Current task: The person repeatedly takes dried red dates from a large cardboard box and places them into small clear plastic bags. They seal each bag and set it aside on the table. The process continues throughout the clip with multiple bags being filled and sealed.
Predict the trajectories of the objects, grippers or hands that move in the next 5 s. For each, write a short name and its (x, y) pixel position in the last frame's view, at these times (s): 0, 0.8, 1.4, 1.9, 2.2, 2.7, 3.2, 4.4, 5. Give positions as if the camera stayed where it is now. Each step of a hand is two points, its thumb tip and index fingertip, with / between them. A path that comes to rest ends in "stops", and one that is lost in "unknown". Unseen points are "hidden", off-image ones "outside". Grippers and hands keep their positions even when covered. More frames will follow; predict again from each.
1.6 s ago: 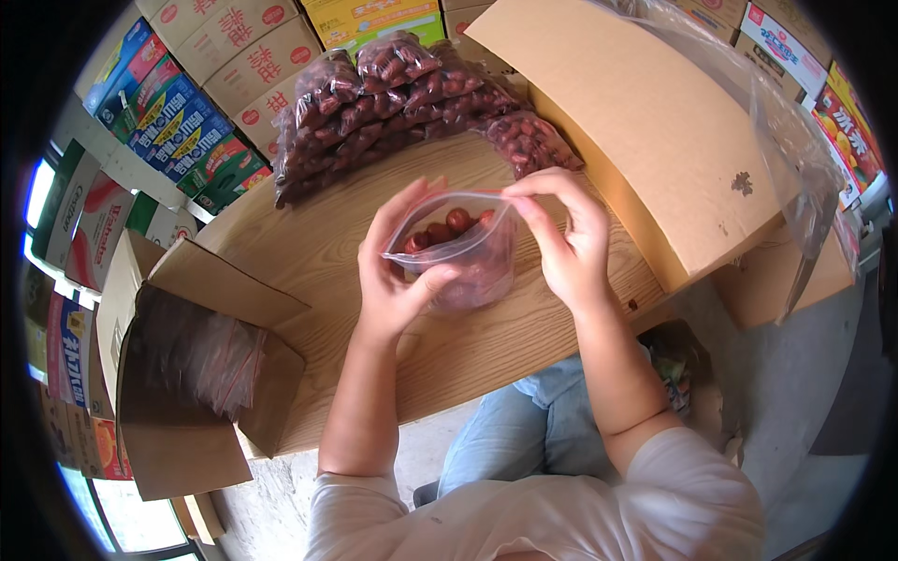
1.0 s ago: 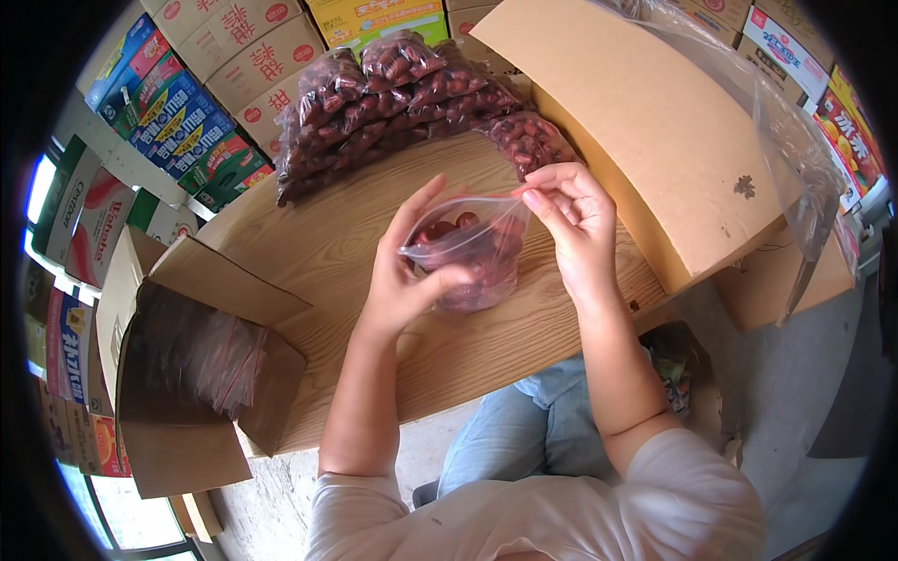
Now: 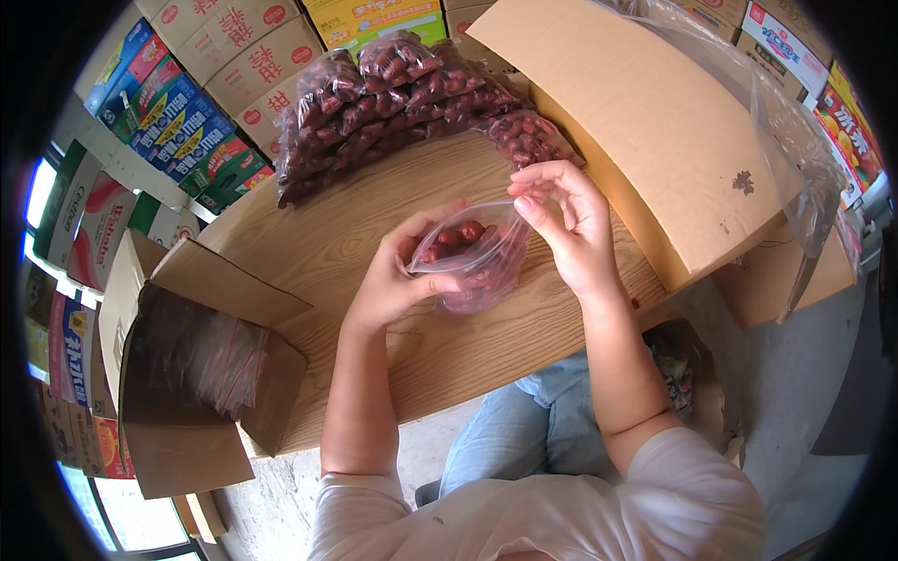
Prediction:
left hand: (462, 282)/(461, 206) (475, 283)/(461, 220) (467, 275)/(461, 219) (456, 260)/(451, 208) (482, 262)/(452, 204) (469, 254)/(457, 217) (462, 241)/(455, 227) stops
right hand: (519, 199)/(519, 183) (474, 265)/(483, 247) (509, 234)/(510, 214) (520, 199)/(522, 198) (519, 196)/(519, 199) (521, 203)/(525, 204) (524, 204)/(528, 207) (505, 222)/(513, 215) (489, 233)/(491, 224)

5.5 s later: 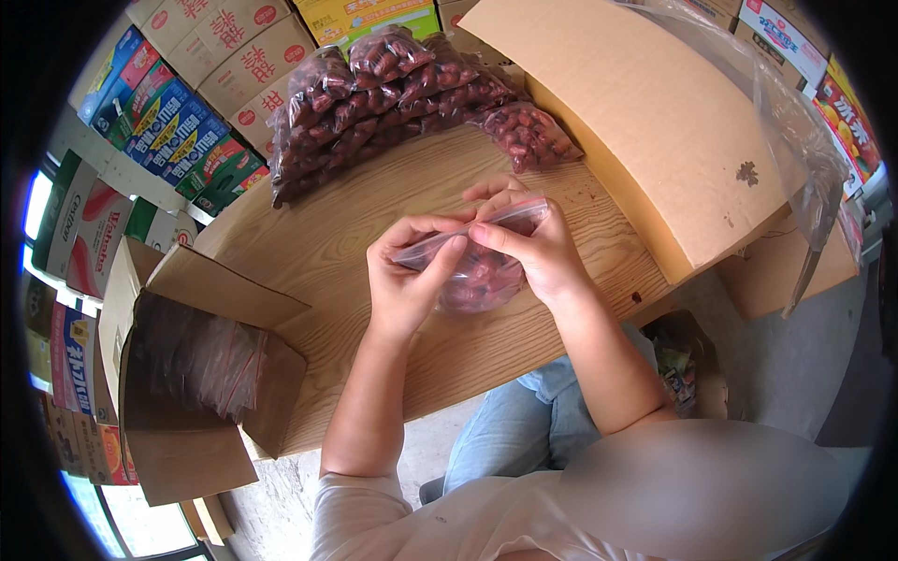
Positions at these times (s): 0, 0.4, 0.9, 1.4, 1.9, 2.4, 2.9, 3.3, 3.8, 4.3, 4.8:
clear zip bag filled with red dates: (478, 262) (474, 256) (474, 254) (474, 256) (465, 265) (465, 268) (464, 267) (463, 264) (459, 256) (458, 210) (438, 189)
left hand: (461, 240)/(458, 226) (410, 224)/(407, 223) (412, 217)/(409, 222) (427, 225)/(423, 225) (438, 230)/(434, 232) (452, 239)/(449, 238) (443, 235)/(436, 240) (426, 226)/(420, 238) (397, 214)/(385, 237) (350, 221)/(346, 203) (359, 218)/(361, 208)
right hand: (476, 236)/(478, 228) (481, 215)/(482, 207) (483, 212)/(483, 204) (481, 217)/(480, 210) (466, 233)/(467, 228) (462, 238)/(463, 232) (463, 240)/(465, 231) (475, 217)/(477, 212) (503, 193)/(506, 191) (488, 205)/(519, 160) (461, 212)/(423, 200)

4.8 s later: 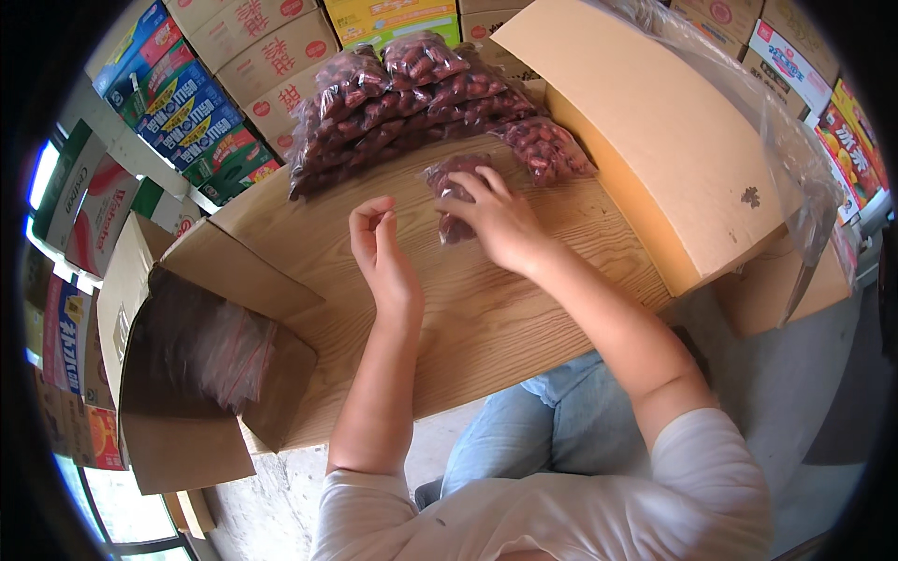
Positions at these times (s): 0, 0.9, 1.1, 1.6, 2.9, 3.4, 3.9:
clear zip bag filled with red dates: (462, 194) (485, 152) stops
empty clear zip bag: hidden hidden hidden (226, 357) (515, 193) (524, 196) (516, 201)
left hand: (386, 214)/(388, 204) (437, 207)/(445, 203) (438, 207)/(447, 203) (445, 207)/(456, 205) (485, 253)/(483, 231) (493, 257)/(497, 228) (476, 237)/(489, 224)
right hand: (481, 217)/(445, 203) (298, 315)/(286, 309) (277, 348)/(272, 344) (264, 348)/(245, 338) (538, 243)/(553, 239) (540, 250)/(549, 240) (546, 243)/(554, 218)

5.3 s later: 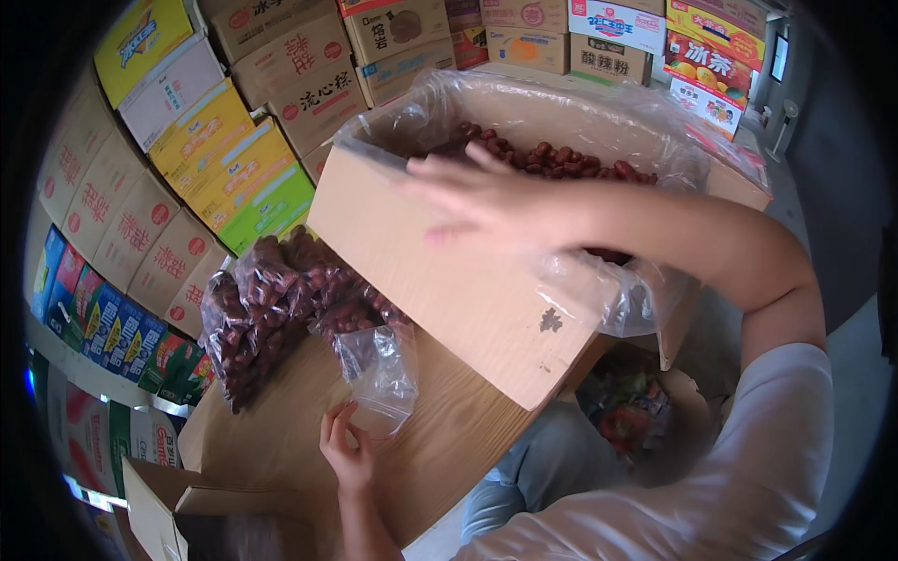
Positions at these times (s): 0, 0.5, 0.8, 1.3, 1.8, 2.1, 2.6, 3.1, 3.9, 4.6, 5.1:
right hand: (425, 244)/(405, 184) (371, 114)/(366, 92) (423, 162)/(412, 154) unknown

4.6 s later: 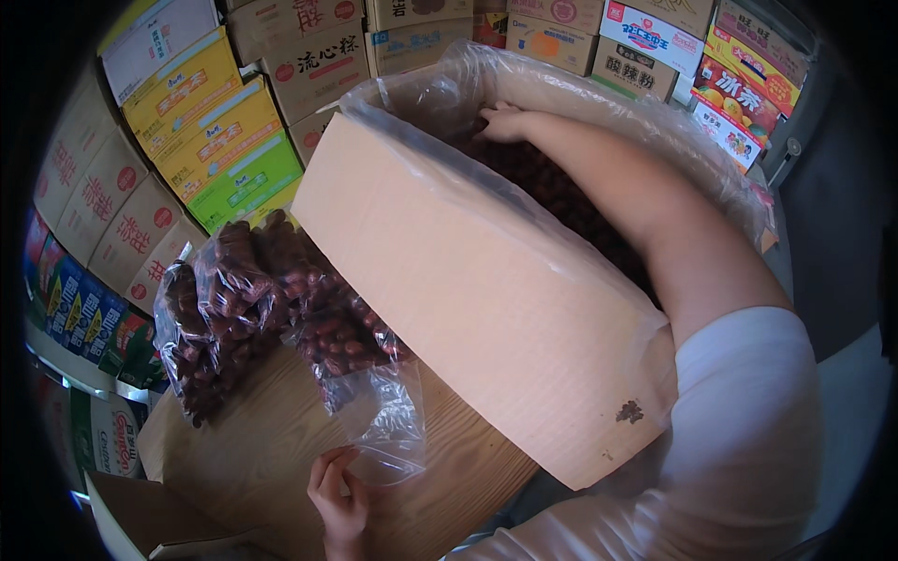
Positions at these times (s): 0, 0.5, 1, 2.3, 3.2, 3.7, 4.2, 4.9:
right hand: (471, 141)/(479, 113) (464, 149)/(481, 121) (468, 150)/(487, 122) (470, 157)/(480, 131) (534, 223)/(537, 209) (606, 253)/(565, 236) (464, 212)/(454, 191) (527, 224)/(526, 211)

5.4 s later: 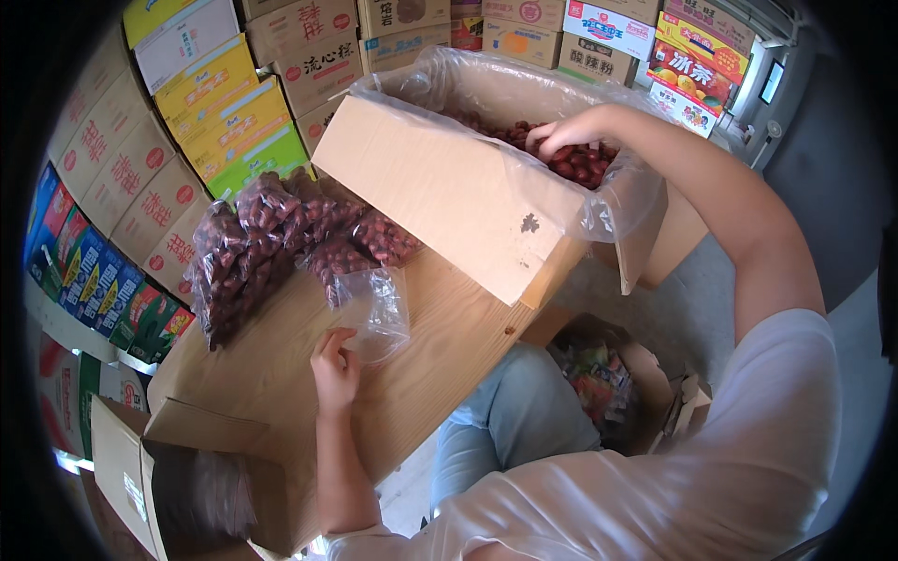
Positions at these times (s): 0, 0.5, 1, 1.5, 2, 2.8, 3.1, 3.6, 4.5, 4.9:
empty clear zip bag: (373, 313) (376, 303) (378, 330) (380, 331) (386, 336) (391, 325) (391, 319) (393, 321) (380, 300) (352, 321)
handful of dried red dates: hidden hidden hidden hidden hidden (562, 145) (565, 135) (576, 131) (335, 238) (339, 232)
left hand: (342, 354)/(351, 335) (343, 337)/(353, 318) (328, 338)/(341, 312) (328, 341)/(345, 317) (335, 344)/(351, 319) (339, 336)/(358, 311) (341, 331)/(360, 304) (344, 329)/(363, 304) (347, 307)/(345, 269) (352, 305)/(356, 277)
right hand: (540, 160)/(532, 159) (575, 193)/(521, 158) (575, 192)/(521, 152) (543, 170)/(523, 152) (520, 148)/(535, 151) (541, 166)/(515, 143) (541, 139)/(537, 124) (543, 108)/(553, 111) (303, 211)/(329, 216) (312, 243)/(332, 204)

